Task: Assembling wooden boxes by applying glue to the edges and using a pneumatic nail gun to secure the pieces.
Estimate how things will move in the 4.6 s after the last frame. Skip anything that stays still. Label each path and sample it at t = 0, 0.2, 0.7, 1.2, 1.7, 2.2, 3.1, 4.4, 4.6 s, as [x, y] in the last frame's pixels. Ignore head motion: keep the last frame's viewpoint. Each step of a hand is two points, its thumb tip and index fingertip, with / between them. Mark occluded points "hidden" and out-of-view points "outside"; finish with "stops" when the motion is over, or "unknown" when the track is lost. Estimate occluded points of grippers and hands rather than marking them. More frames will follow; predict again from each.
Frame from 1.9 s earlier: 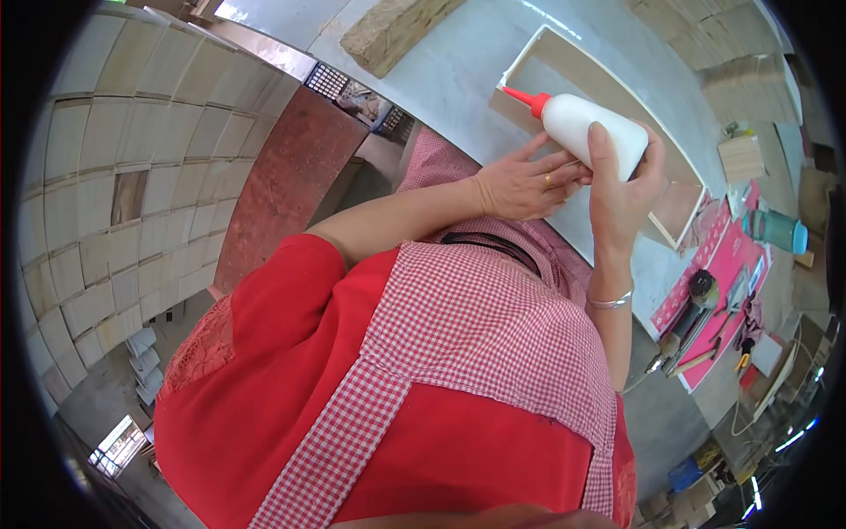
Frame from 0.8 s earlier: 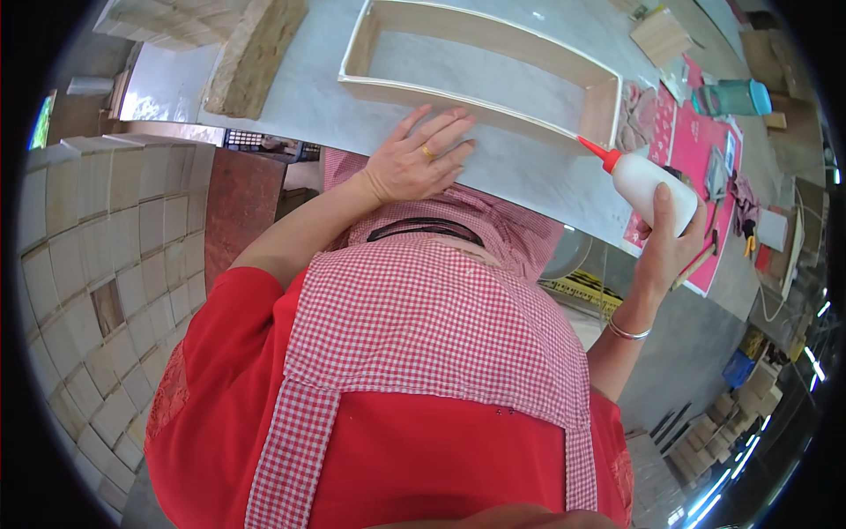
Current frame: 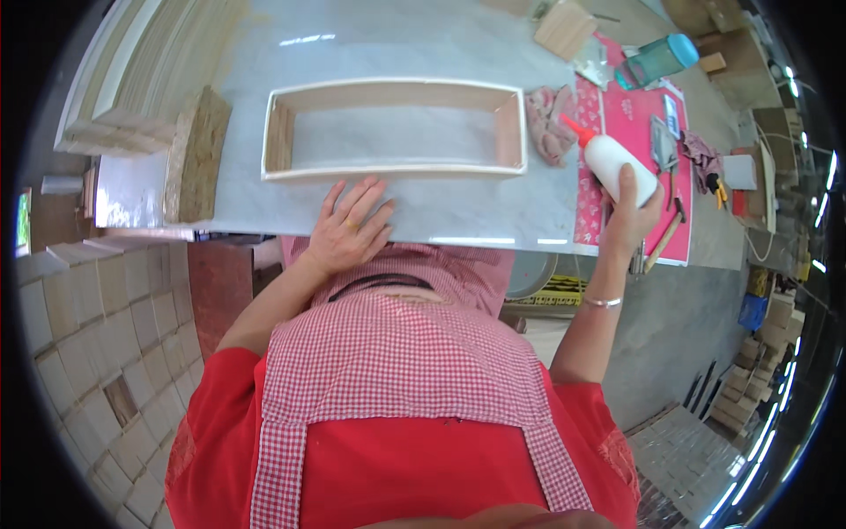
white glue bottle with red nozzle: [616, 165] [624, 121] [603, 113] stops
rectangular wooden box frame: [394, 128] [406, 130] [400, 125] [400, 125] [400, 125] [400, 125] [400, 125] [393, 173] [392, 171]
wide thin wooden panel: hidden hidden [547, 345] [567, 346] [569, 344] [703, 271] [348, 134] [403, 128] [402, 125]
left hand: [385, 227]/[390, 205] [381, 226]/[386, 206] [364, 222]/[368, 201] [359, 214]/[365, 192] [364, 215]/[371, 193] [312, 205]/[306, 193] [291, 177]/[279, 167] [264, 178]/[256, 165] [263, 179]/[256, 167]
right hand: [629, 165]/[638, 170] [615, 123]/[642, 136] [660, 275]/[663, 281] [555, 321]/[558, 355] [553, 322]/[559, 354] [674, 271]/[695, 277] [443, 152]/[394, 83] [528, 178]/[532, 171] [527, 173]/[530, 167]

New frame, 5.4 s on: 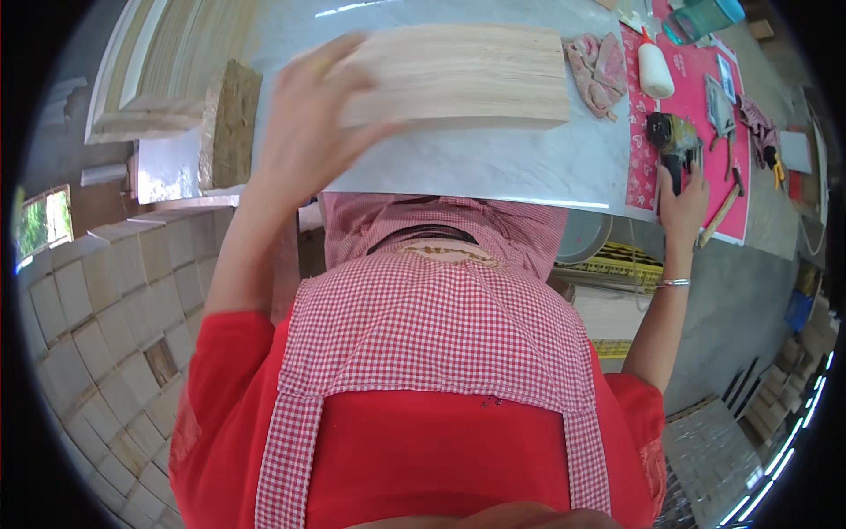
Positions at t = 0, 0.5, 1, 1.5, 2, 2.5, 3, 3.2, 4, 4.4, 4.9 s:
rectangular wooden box frame: [443, 123] [461, 122] [459, 119] [456, 119] [428, 123] [473, 118] [451, 119] [437, 123] [393, 121] [404, 113] [407, 106]
wide thin wooden panel: [436, 73] [411, 62] [402, 70] [408, 73] [419, 83] [471, 74] [450, 76] [436, 80] [401, 72] [416, 67] [402, 52]
pneumatic nail gun: [675, 148] [699, 137] [649, 143] [647, 145] [612, 131] [591, 118] [583, 110] [579, 109] [515, 101] [509, 102] [508, 107]
left hand: [386, 106]/[370, 65] [522, 106]/[513, 47] [525, 113]/[515, 56] [526, 114]/[521, 59] [346, 129]/[337, 61] [420, 127]/[424, 68] [403, 128]/[406, 71] [397, 131]/[395, 71] [362, 128]/[350, 77] [394, 133]/[374, 72] [388, 155]/[336, 83]
right hand: [666, 169]/[692, 159] [680, 165]/[698, 155] [632, 167]/[644, 165] [623, 170]/[635, 174] [595, 166]/[613, 160] [572, 156]/[593, 156] [560, 150]/[582, 152] [559, 150]/[578, 151] [507, 154]/[533, 134] [496, 163]/[523, 136] [496, 157]/[520, 138]

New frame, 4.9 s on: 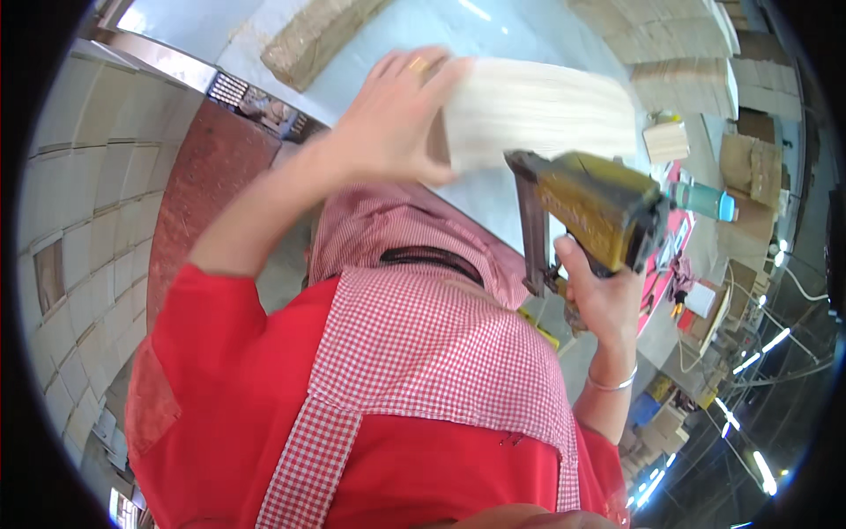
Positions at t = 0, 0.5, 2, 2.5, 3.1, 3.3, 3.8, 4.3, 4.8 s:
rectangular wooden box frame: [509, 148] [519, 139] [490, 157] [492, 155] [499, 180] [498, 181] [528, 192] [536, 192] [501, 166]
wide thin wooden panel: [542, 112] [560, 121] [534, 156] [532, 143] [523, 147] [522, 149] [546, 161] [557, 164] [518, 148]
pneumatic nail gun: [588, 212] [622, 285] [614, 263] [608, 264] [632, 270] [630, 273] [622, 264] [612, 253] [606, 249]
left hand: [455, 167]/[466, 80] [514, 51]/[506, 26] outside [450, 2]/outside [526, 160]/[547, 126] [498, 173]/[520, 129] [525, 191]/[540, 142] [528, 195]/[548, 146] [438, 183]/[475, 69]
right hand: [563, 237]/[574, 229] [598, 301]/[615, 287] [589, 278]/[596, 279] [583, 279]/[595, 273] [611, 281]/[613, 287] [607, 282]/[610, 287] [598, 273]/[603, 277] [587, 266]/[592, 266] [574, 267]/[588, 258]

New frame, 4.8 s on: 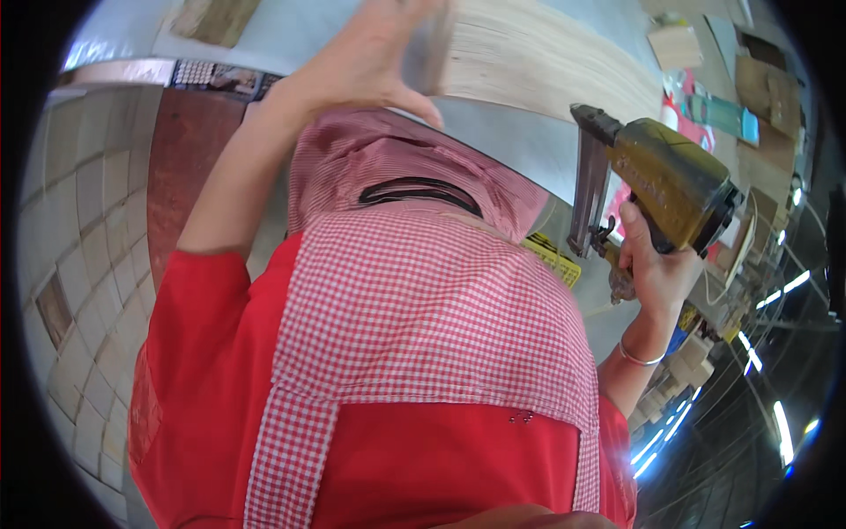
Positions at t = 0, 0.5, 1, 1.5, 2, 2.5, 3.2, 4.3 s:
rectangular wooden box frame: [522, 86] [497, 64] [507, 63] [509, 84] [513, 86] [540, 31] outside outside
wide thin wooden panel: [542, 63] [548, 49] [552, 52] [535, 24] [531, 20] outside outside outside
pneumatic nail gun: [658, 183] [596, 152] [605, 151] [602, 92] [602, 81] [695, 210] [658, 187] hidden
left hand: [450, 112]/outside [459, 105]/outside [465, 92]/outside [473, 119]/outside [469, 119]/outside [388, 21]/[395, 8] [297, 98]/[348, 108] [398, 85]/[408, 54]
right hand: [624, 204]/[636, 191] [549, 192]/[573, 167] [555, 193]/[581, 168] [567, 128]/[585, 121] [567, 118]/[590, 115] [679, 216]/[685, 213] [644, 200]/[667, 198] [663, 178]/[667, 174]

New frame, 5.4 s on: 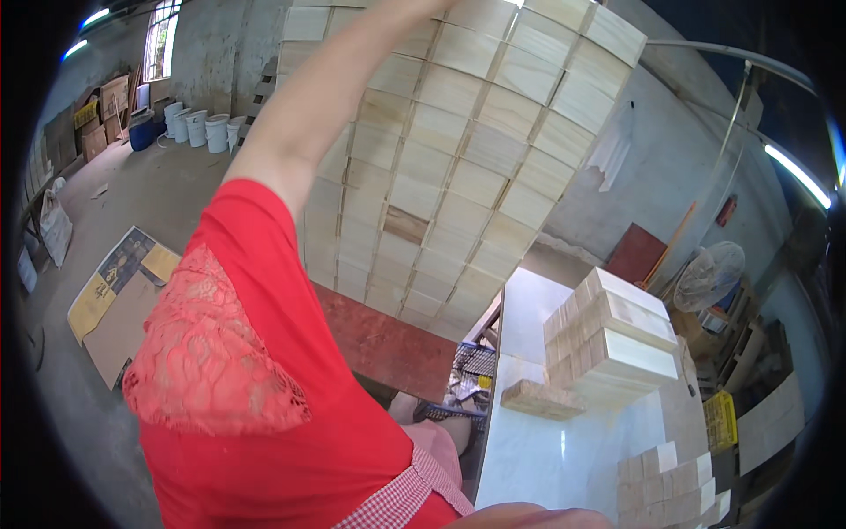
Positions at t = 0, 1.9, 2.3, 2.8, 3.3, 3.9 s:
left hand: outside [544, 180]/[551, 175] [531, 345]/[513, 349] [578, 380]/[578, 375] [639, 333]/[641, 300] [624, 330]/[627, 303]

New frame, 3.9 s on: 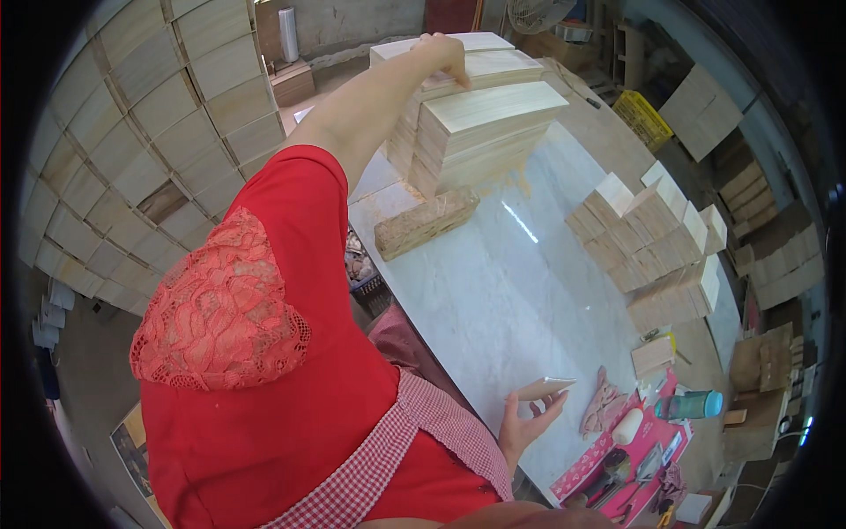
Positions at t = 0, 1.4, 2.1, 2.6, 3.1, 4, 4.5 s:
small wooden end piece: [543, 389] [526, 386] [509, 354] stops
long narrow wooden plank: [478, 65] [459, 280] [464, 287] stops
left hand: [464, 87]/[449, 57] [475, 364]/[524, 335] [484, 362]/[532, 333] [485, 363]/[532, 335] unknown
right hand: [512, 398]/[565, 391] [496, 395]/[542, 371] [482, 367]/[522, 339] [481, 367]/[522, 338] [481, 368]/[522, 339] [455, 401]/[501, 371] [465, 398]/[520, 370]

